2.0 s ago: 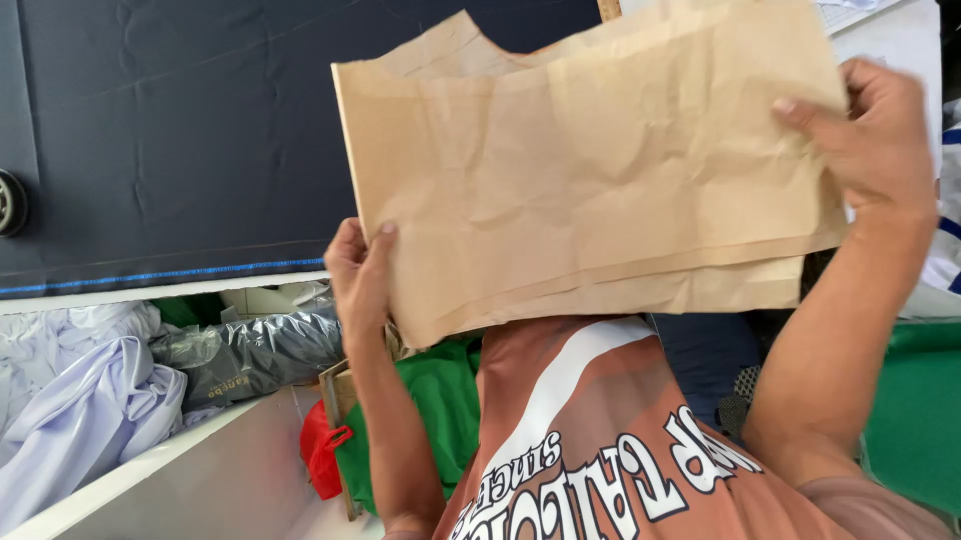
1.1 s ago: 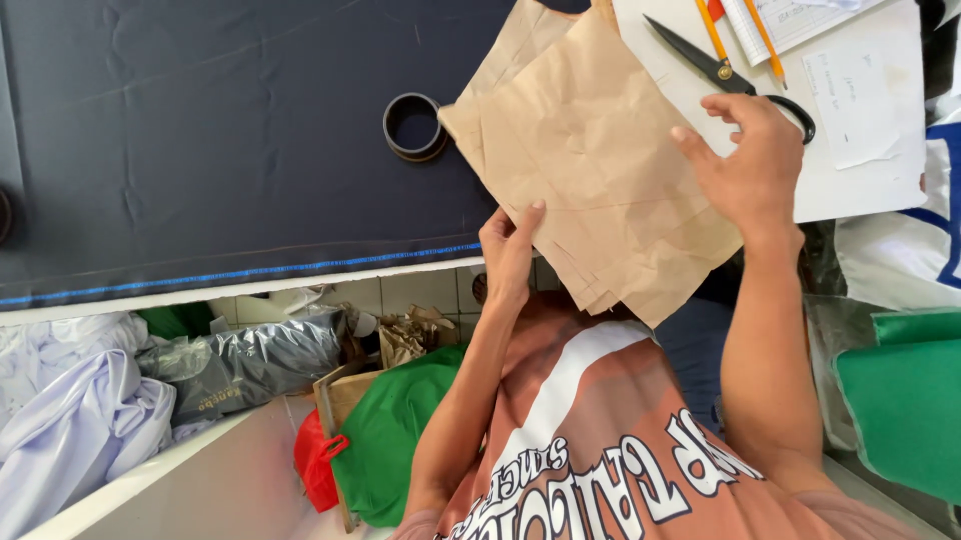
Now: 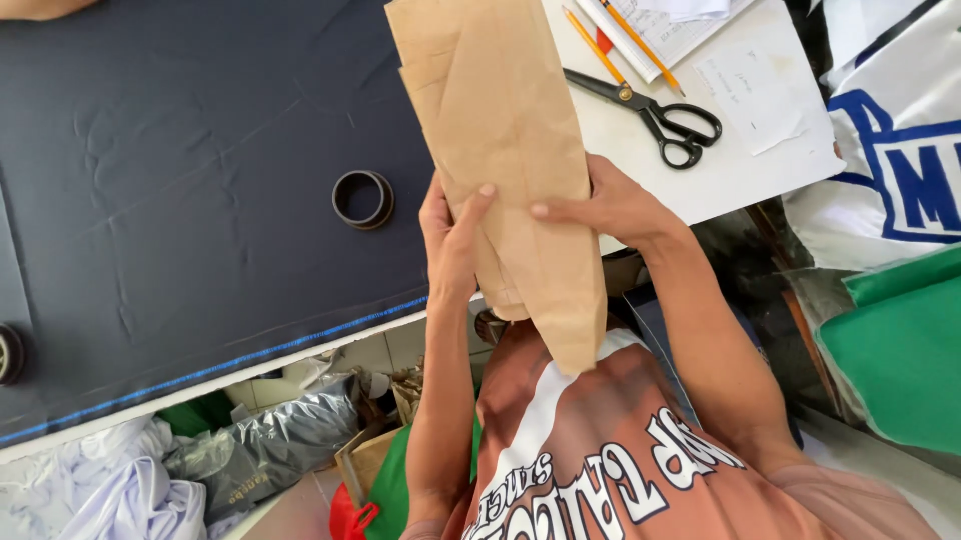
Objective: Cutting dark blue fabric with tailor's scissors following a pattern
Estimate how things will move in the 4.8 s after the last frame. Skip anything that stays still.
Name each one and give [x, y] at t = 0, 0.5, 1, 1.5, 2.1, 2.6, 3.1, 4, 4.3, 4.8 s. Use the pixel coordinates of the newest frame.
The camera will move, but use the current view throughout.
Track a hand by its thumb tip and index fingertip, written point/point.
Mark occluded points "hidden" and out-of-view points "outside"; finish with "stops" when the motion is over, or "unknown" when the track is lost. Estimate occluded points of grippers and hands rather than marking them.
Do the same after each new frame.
brown paper pattern pieces: [508, 165] [711, 92] [744, 44] [675, 64] stops
black tailor's scissors: [643, 105] [643, 105] [643, 105] [643, 105] [620, 94] [626, 82] [600, 176] [605, 174] [596, 177] [594, 178]
left hand: [491, 183]/[478, 164] [569, 212]/[561, 191] [639, 297]/[639, 279] [639, 275]/[646, 268] [546, 312]/[549, 308] [547, 385]/[544, 377] [479, 306]/[429, 343] [531, 246]/[433, 293] stops
right hand: [526, 212]/[521, 173] [724, 74]/[723, 26] [792, 10]/outside unknown

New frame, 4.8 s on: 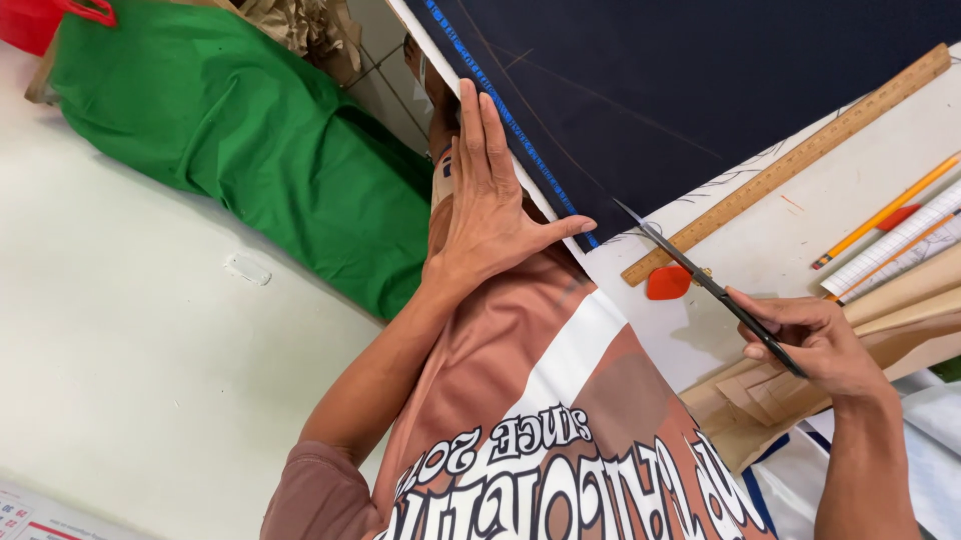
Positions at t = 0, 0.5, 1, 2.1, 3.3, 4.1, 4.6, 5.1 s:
black tailor's scissors: [709, 287] [692, 279] [688, 272] [682, 279] [636, 236] [620, 224] [608, 210] [592, 190]
dark blue fabric strip with bright blue selvedge: [518, 127] [518, 127] [518, 127] [518, 127] [518, 127] [518, 127] [487, 117] [472, 118]
right hand: [745, 352]/[731, 291] [726, 348]/[714, 285] [718, 338]/[708, 275] [711, 351]/[700, 286] [656, 307]/[657, 241] [632, 296]/[637, 227] [619, 282]/[622, 213] [602, 265]/[603, 195]

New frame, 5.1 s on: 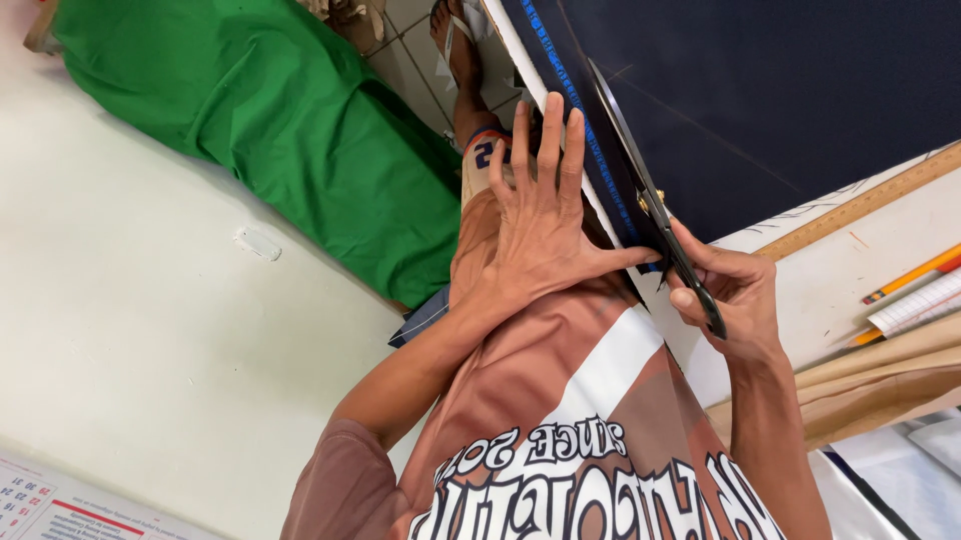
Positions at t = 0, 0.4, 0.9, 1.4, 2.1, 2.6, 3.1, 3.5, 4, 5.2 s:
black tailor's scissors: [656, 210] [644, 196] [634, 177] [625, 149] [612, 100] [601, 72] [592, 36] [590, 10] outside outside
dark blue fabric strip with bright blue selvedge: [601, 162] [596, 159] [573, 108] [556, 79] [548, 55] [534, 44] [527, 28] [523, 18] outside outside
left hand: [663, 255]/[576, 116] [614, 211]/[582, 117] [573, 170]/[573, 115] [564, 152]/[574, 104] [566, 145]/[574, 103] [565, 141]/[568, 103] [567, 141]/[563, 103] [567, 141]/[561, 101] [560, 138]/[563, 103] [541, 122]/[546, 100]
right hand: [670, 295]/[673, 221] [655, 284]/[661, 206] [644, 265]/[653, 191] [635, 241]/[642, 170] [629, 205]/[630, 129] [620, 180]/[621, 102] [615, 146]/[613, 70] [611, 125]/[608, 44] [605, 80]/outside outside

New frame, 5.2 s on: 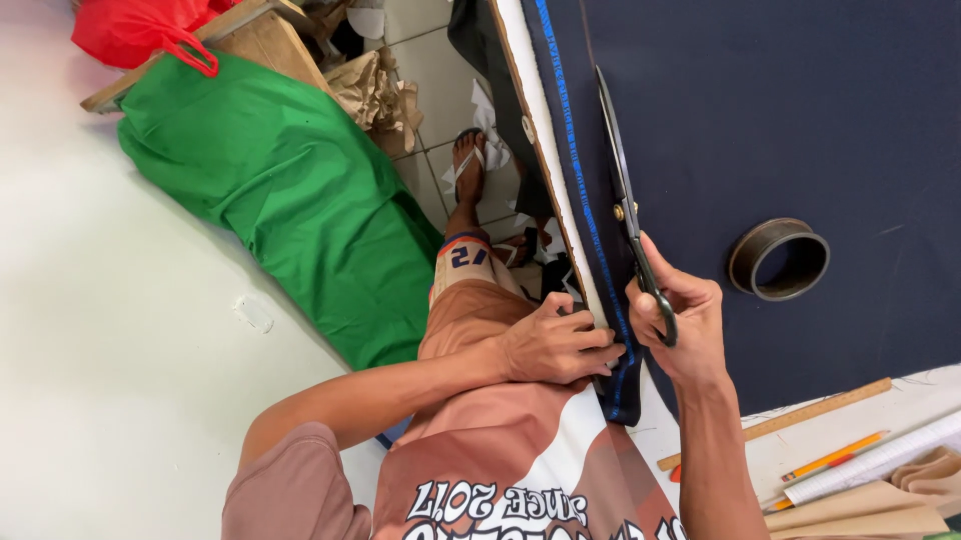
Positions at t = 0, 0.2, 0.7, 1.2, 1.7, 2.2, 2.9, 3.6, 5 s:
black tailor's scissors: [629, 214] [638, 211] [633, 185] [631, 164] [623, 168] [619, 141] [614, 91] [606, 40] [594, 3]
dark blue fabric strip with bright blue selvedge: [610, 285] [614, 288] [602, 268] [600, 223] [593, 216] [591, 210] [584, 192] [587, 162] [557, 63]
left hand: [616, 372]/[614, 350] [616, 368]/[618, 347] [628, 338]/[618, 345] [610, 199]/[598, 207] [583, 200]/[577, 200] [585, 229]/[580, 197] [580, 200]/[565, 191] [577, 139]/[553, 170] [515, 22]/outside
right hand: [639, 298]/[642, 240] [647, 293]/[649, 235] [646, 271]/[646, 212] [651, 251]/[645, 193] [635, 255]/[635, 195] [633, 231]/[633, 169] [633, 184]/[631, 121] [624, 139]/[628, 74] [607, 108]/[610, 41]

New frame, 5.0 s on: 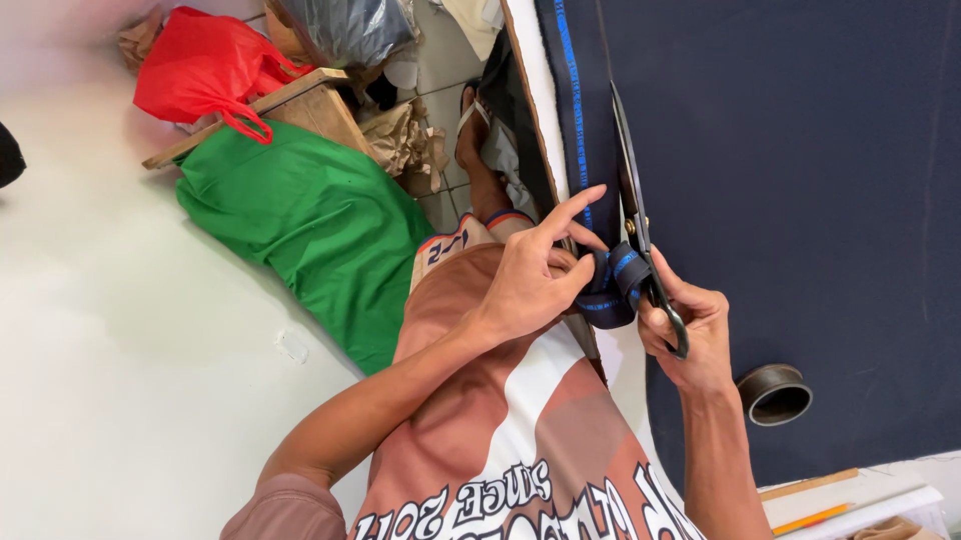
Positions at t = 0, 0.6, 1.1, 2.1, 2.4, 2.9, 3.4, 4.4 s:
black tailor's scissors: [641, 229] [645, 205] [640, 181] [634, 121] [625, 111] [622, 82] [616, 64] outside
dark blue fabric strip with bright blue selvedge: [610, 270] [607, 266] [608, 265] [603, 245] [602, 242] [603, 231] [577, 133] [571, 97]
left hand: [584, 262]/[604, 192] [583, 262]/[603, 194] [582, 263]/[597, 206] [574, 260]/[594, 204] [574, 258]/[592, 207] [585, 262]/[607, 218] outside outside
right hand: [648, 317]/[652, 257] [658, 290]/[655, 229] [653, 271]/[652, 209] [656, 217]/[648, 152] [642, 211]/[642, 145] [638, 183]/[637, 115] [637, 161]/[634, 97] [612, 96]/[617, 28]

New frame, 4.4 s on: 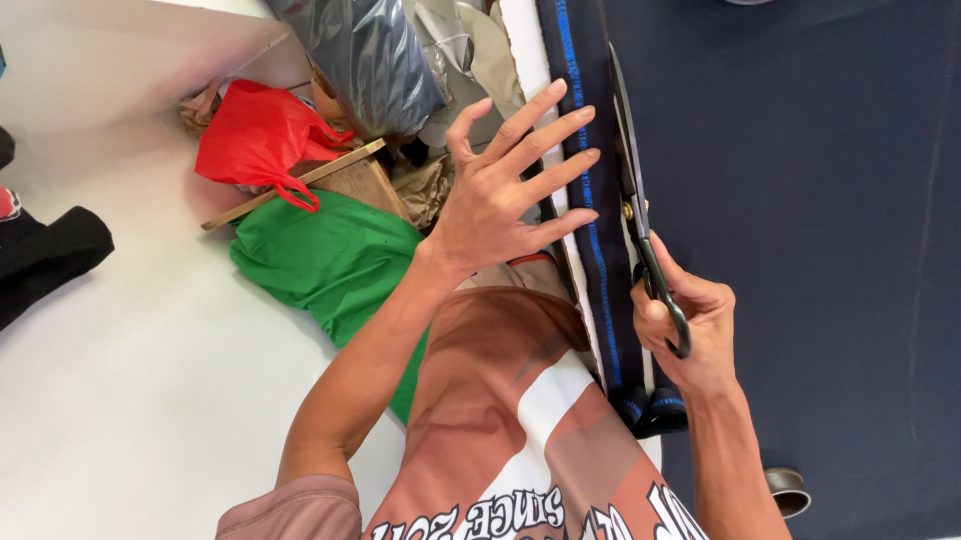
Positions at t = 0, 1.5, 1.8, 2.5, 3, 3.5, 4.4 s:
black tailor's scissors: [638, 213] [631, 133] [635, 110] [624, 75] [621, 50] [618, 36] [615, 21]
dark blue fabric strip with bright blue selvedge: [610, 278] [610, 255] [609, 251] [609, 245] stops
right hand: [648, 309]/[650, 238] [644, 238]/[647, 162] [657, 212]/[649, 140] [642, 177]/[642, 101] [641, 151]/[639, 73] [632, 126]/[633, 53] [627, 97]/[629, 25]

